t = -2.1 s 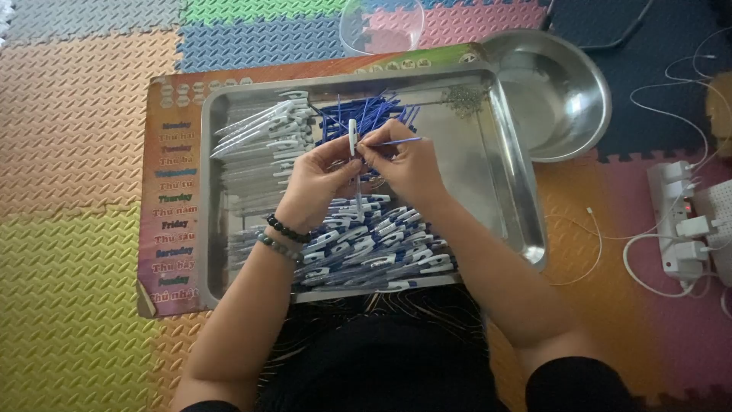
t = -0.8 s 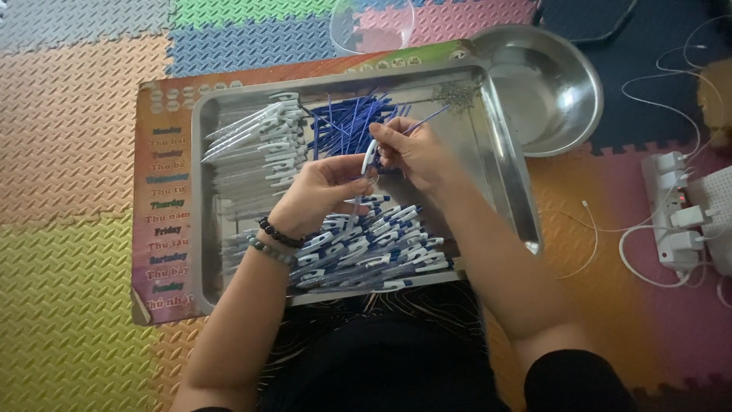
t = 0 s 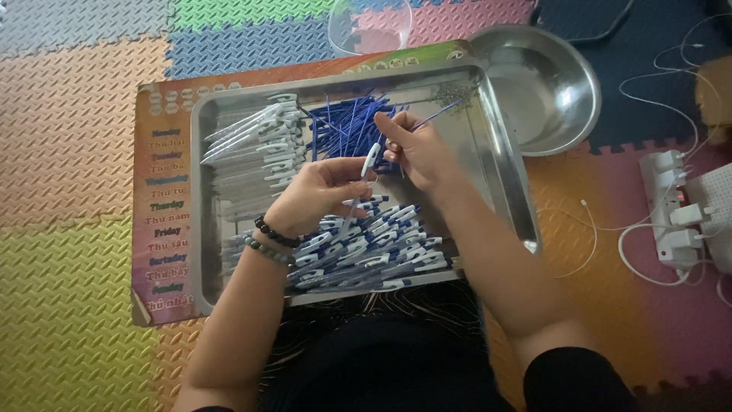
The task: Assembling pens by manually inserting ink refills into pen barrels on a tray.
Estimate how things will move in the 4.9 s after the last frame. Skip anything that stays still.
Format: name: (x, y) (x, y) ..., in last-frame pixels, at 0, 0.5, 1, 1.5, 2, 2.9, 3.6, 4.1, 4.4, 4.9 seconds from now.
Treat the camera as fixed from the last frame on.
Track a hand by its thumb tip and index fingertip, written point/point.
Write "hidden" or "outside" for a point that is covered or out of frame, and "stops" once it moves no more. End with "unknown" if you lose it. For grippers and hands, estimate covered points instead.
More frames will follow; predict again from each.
clear pen barrel with white clip: (359, 190) (355, 189) (358, 192) (353, 189) (354, 191) (348, 195) (326, 188) (318, 186) (307, 181) (303, 180)
left hand: (362, 188)/(368, 163) (356, 185)/(365, 161) (361, 188)/(368, 164) (355, 185)/(363, 160) (355, 189)/(362, 164) (353, 189)/(355, 147) (336, 165)/(340, 150) (328, 160)/(336, 143) (320, 154)/(336, 141) (318, 154)/(334, 143)
right hand: (380, 113)/(390, 132) (375, 118)/(383, 135) (374, 118)/(387, 138) (378, 119)/(374, 128) (373, 127)/(376, 136) (390, 122)/(401, 103) (351, 139)/(341, 153) (367, 123)/(358, 128) (379, 123)/(369, 127) (378, 125)/(369, 132)

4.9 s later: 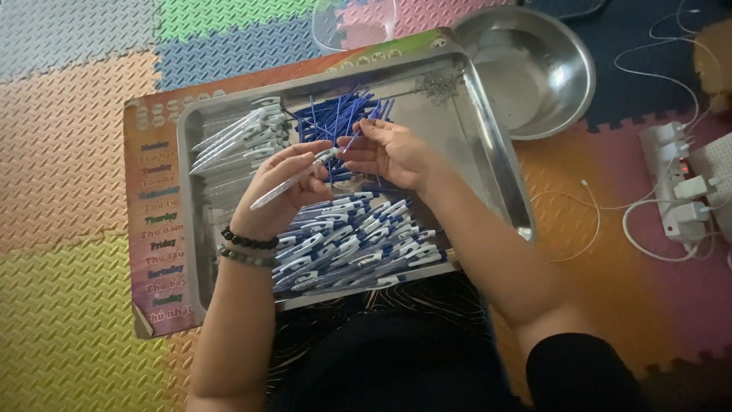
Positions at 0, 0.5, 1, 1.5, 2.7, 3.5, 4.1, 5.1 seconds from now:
clear pen barrel with white clip: (293, 180) (243, 131) hidden hidden hidden hidden hidden hidden
clear pen barrel with white clip: hidden hidden hidden hidden (312, 148) (341, 165) (341, 166) (347, 170)
thin blue ink refill: (356, 134) (416, 87) (457, 58) (430, 75) (397, 106) (390, 124) (383, 130) (397, 121)
left hand: (305, 153)/(322, 140) (248, 136)/(234, 108) (294, 155)/(305, 151) (360, 207)/(360, 200) (316, 139)/(295, 97) (336, 155)/(337, 131) (335, 158)/(339, 135) (342, 165)/(347, 142)
right hand: (366, 119)/(358, 127) (423, 79)/(414, 79) (455, 57)/(446, 62) (413, 82)/(418, 66) (371, 119)/(372, 118) (354, 135)/(361, 130) (344, 149)/(351, 138) (363, 114)/(364, 123)

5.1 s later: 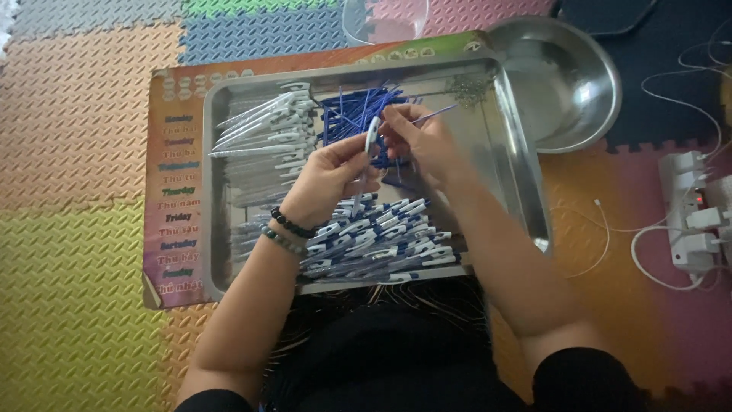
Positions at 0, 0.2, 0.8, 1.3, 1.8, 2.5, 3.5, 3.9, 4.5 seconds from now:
clear pen barrel with white clip: (366, 164) (367, 174) (360, 183) (345, 164) (321, 162) (309, 159) hidden hidden hidden
thin blue ink refill: (421, 119) (427, 117) (459, 102) hidden hidden hidden hidden hidden hidden
thin blue ink refill: hidden hidden hidden hidden (410, 126) (397, 129) (493, 91) (419, 120) (416, 136)
blue pen plunger: hidden (387, 124) (407, 103) hidden hidden hidden hidden hidden hidden
left hand: (362, 158)/(368, 135) (363, 169)/(373, 145) (360, 174)/(373, 150) (344, 152)/(357, 137) (330, 142)/(344, 137) (322, 137)/(335, 138) (315, 146)/(320, 134) (335, 190)/(336, 180) (321, 132)/(329, 125)
right hand: (388, 109)/(387, 118) (388, 111)/(389, 126) (426, 84)/(415, 83) (378, 114)/(367, 148) (399, 106)/(377, 124) (390, 117)/(384, 126) (473, 63)/(470, 62) (405, 129)/(407, 130) (377, 144)/(391, 132)

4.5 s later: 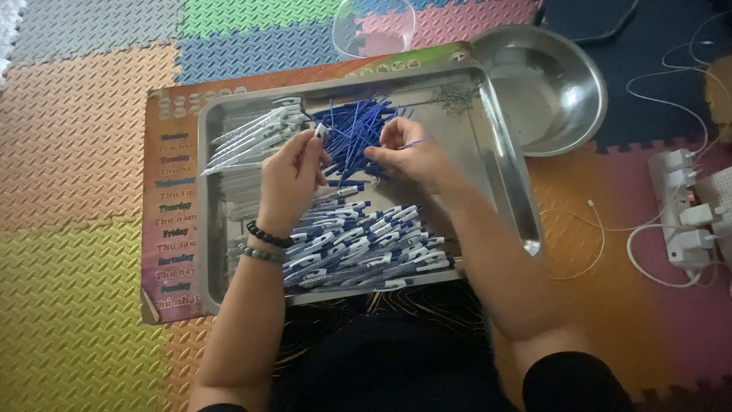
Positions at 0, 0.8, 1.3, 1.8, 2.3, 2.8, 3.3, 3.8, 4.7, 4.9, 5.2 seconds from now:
clear pen barrel with white clip: (313, 154) (350, 175) (351, 173) (349, 173) (349, 174) (363, 189) (362, 193) (362, 191) (360, 199) (359, 205) (350, 206)
thin blue ink refill: (407, 144) (387, 127) (390, 136) (385, 139) (402, 121) (412, 121) (413, 120) (414, 122) (435, 120) (449, 113) (440, 116)
blue pen plunger: hidden hidden hidden hidden hidden hidden hidden (373, 142) (383, 136) (396, 125) hidden
left hand: (313, 143)/(321, 136) (350, 174)/(349, 138) (351, 173)/(347, 136) (350, 171)/(342, 135) (346, 170)/(348, 139) (359, 189)/(367, 156) (361, 192)/(369, 161) (360, 192)/(368, 161) (360, 194)/(370, 166) (359, 195)/(371, 167) (354, 199)/(361, 157)
right hand: (369, 153)/(383, 141) (360, 148)/(365, 144) (355, 152)/(361, 148) (352, 154)/(357, 149) (374, 128)/(379, 111) (368, 129)/(376, 141) (369, 134)/(380, 145) (370, 131)/(380, 144) (393, 114)/(384, 114) (414, 102)/(400, 101) (404, 115)/(402, 130)

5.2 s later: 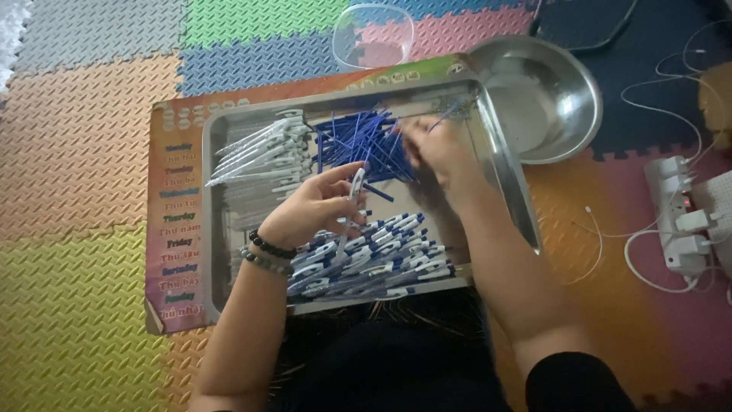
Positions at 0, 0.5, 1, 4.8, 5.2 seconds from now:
clear pen barrel with white clip: (350, 212) (354, 209) (336, 205) hidden hidden
clear pen barrel with white clip: hidden hidden hidden (335, 183) (349, 158)
left hand: (354, 205)/(360, 164) (354, 198)/(360, 166) (344, 191)/(350, 172) (341, 180)/(344, 176) (356, 154)/(366, 134)
right hand: (402, 122)/(400, 137) (363, 166)/(358, 164) (382, 148)/(377, 154) outside (437, 156)/(438, 155)

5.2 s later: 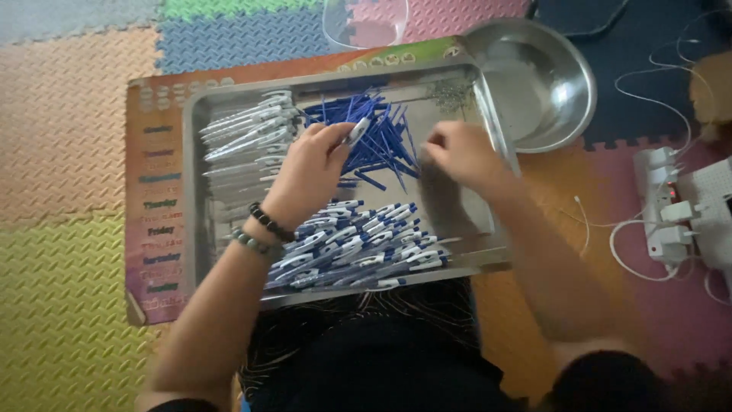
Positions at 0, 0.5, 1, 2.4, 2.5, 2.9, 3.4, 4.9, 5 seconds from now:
clear pen barrel with white clip: (339, 152) (334, 162) (334, 167) (340, 165) (340, 166) (339, 167) (340, 168) (347, 188) (346, 187)
thin blue ink refill: hidden hidden hidden (378, 129) (374, 131) (370, 137) (378, 131) (405, 115) (402, 121)
left hand: (346, 148)/(356, 127) (333, 153)/(330, 135) (336, 156)/(334, 138) (338, 158)/(337, 133) (338, 158)/(337, 133) (334, 157)/(335, 136) (336, 160)/(337, 136) (350, 183)/(356, 160) (348, 180)/(355, 157)
right hand: (428, 149)/(428, 146) (416, 142)/(420, 148) (430, 121)/(433, 105) (342, 144)/(353, 138) (342, 146)/(353, 141) (343, 149)/(348, 144) (341, 144)/(352, 139) (358, 119)/(377, 135) (360, 119)/(368, 132)

